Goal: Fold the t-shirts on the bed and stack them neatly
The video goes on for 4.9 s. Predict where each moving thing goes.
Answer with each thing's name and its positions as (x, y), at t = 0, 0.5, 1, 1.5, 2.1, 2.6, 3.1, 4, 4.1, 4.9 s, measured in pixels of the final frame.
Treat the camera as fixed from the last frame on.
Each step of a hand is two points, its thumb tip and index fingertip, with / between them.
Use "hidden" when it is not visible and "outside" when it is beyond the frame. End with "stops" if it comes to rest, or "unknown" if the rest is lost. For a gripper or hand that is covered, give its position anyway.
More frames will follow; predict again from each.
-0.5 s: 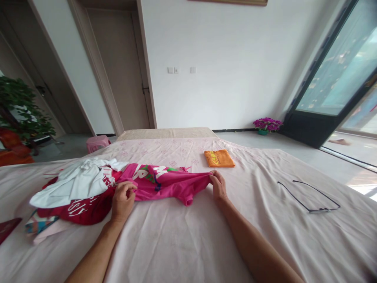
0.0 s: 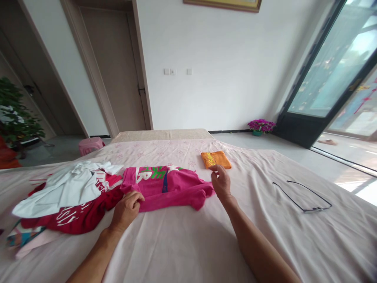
pink printed t-shirt: (167, 189) (165, 188) (164, 188) (163, 188) (165, 189) (166, 188) (166, 188) (176, 188) (175, 188) (173, 179)
left hand: (136, 202)/(142, 202) (139, 196)/(144, 195) (138, 196)/(144, 196) (139, 196)/(144, 196) (138, 196)/(143, 195) (131, 194)/(136, 190) (113, 196)/(116, 190) unknown
right hand: (213, 175)/(209, 170) (181, 178)/(178, 175) (179, 176)/(178, 176) (181, 174)/(180, 176) (194, 169)/(193, 174) (252, 168)/(248, 171) (205, 185)/(205, 177) (193, 178)/(194, 174) (190, 182)/(191, 180) (208, 178)/(203, 174)

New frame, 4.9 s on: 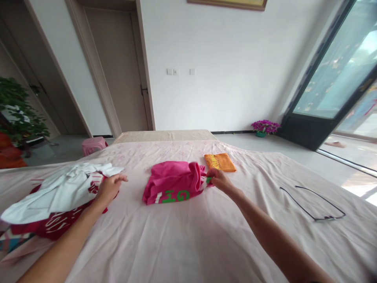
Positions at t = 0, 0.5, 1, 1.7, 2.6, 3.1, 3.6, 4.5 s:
pink printed t-shirt: (176, 182) (176, 182) (174, 190) (176, 190) (168, 131) (171, 175) (172, 177) (170, 185)
right hand: (212, 182)/(207, 178) (204, 184)/(196, 178) (207, 183)/(200, 177) (218, 185)/(220, 185) (229, 121)/(225, 121) (219, 180)/(215, 177) (224, 191)/(218, 181) (191, 190)/(190, 179)

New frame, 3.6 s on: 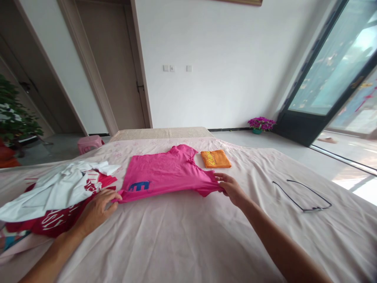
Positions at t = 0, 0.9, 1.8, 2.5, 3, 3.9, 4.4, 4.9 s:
pink printed t-shirt: (168, 173) (166, 182) stops
left hand: (117, 203)/(120, 202) (159, 189)/(157, 179) (140, 195)/(138, 183) (143, 200)/(147, 189) stops
right hand: (218, 186)/(213, 176) (187, 186)/(186, 176) (204, 180)/(203, 171) (207, 181)/(206, 173) unknown

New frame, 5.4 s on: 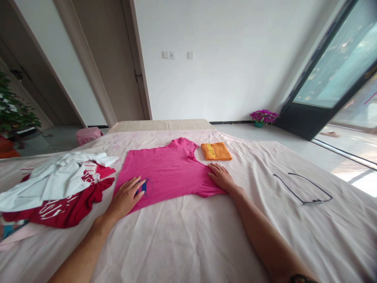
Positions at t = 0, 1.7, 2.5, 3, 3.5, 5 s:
left hand: (142, 191)/(145, 181) (124, 180)/(123, 179) (125, 197)/(125, 188) (120, 190)/(122, 185) (135, 196)/(139, 185) (149, 199)/(150, 186)

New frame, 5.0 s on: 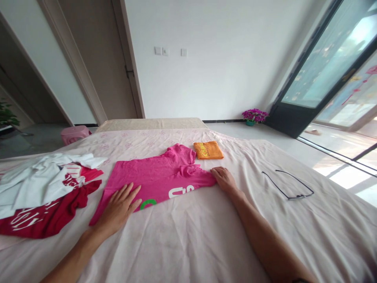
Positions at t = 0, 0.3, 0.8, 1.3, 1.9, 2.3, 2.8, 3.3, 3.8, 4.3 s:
pink printed t-shirt: (156, 181) (154, 180) (148, 183) stops
left hand: (139, 202)/(140, 188) (160, 177)/(162, 175) (190, 168)/(190, 162) (180, 182)/(183, 169) (191, 180)/(191, 177) (193, 180)/(193, 173) (194, 175)/(193, 181) (191, 158)/(187, 165) (183, 164)/(184, 155) (186, 172)/(193, 169)
right hand: (213, 170)/(211, 176) (213, 177)/(214, 178) (210, 180)/(210, 178) (211, 184)/(209, 181) (211, 186)/(206, 184) (212, 186)/(207, 183) (202, 174)/(204, 168) (202, 180)/(200, 180) (202, 174)/(200, 177) (202, 172)/(201, 167)

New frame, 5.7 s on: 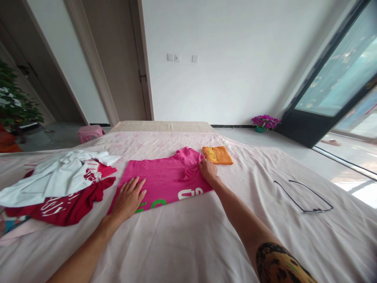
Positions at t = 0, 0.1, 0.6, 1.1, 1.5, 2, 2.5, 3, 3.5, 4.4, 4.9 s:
pink printed t-shirt: (164, 180) (164, 180) (164, 179) (164, 180) (164, 179) (166, 181) (166, 181) (164, 184) (160, 186) (161, 189) (167, 188)
left hand: (144, 191)/(145, 180) (144, 191)/(145, 180) (143, 191)/(142, 179) (139, 195)/(139, 182) (147, 196)/(149, 181) (139, 193)/(139, 180) (140, 192)/(139, 179) (133, 186)/(134, 177) (132, 165)/(133, 159) (121, 183)/(124, 183) (117, 205)/(121, 207)
right hand: (201, 163)/(201, 163) (199, 164)/(201, 161) (199, 164)/(198, 160) (191, 178)/(192, 168) (187, 180)/(184, 170) (194, 158)/(192, 159) (191, 153)/(192, 150) (196, 167)/(189, 164) (203, 178)/(193, 176) (209, 182)/(199, 179) (214, 183)/(208, 182)

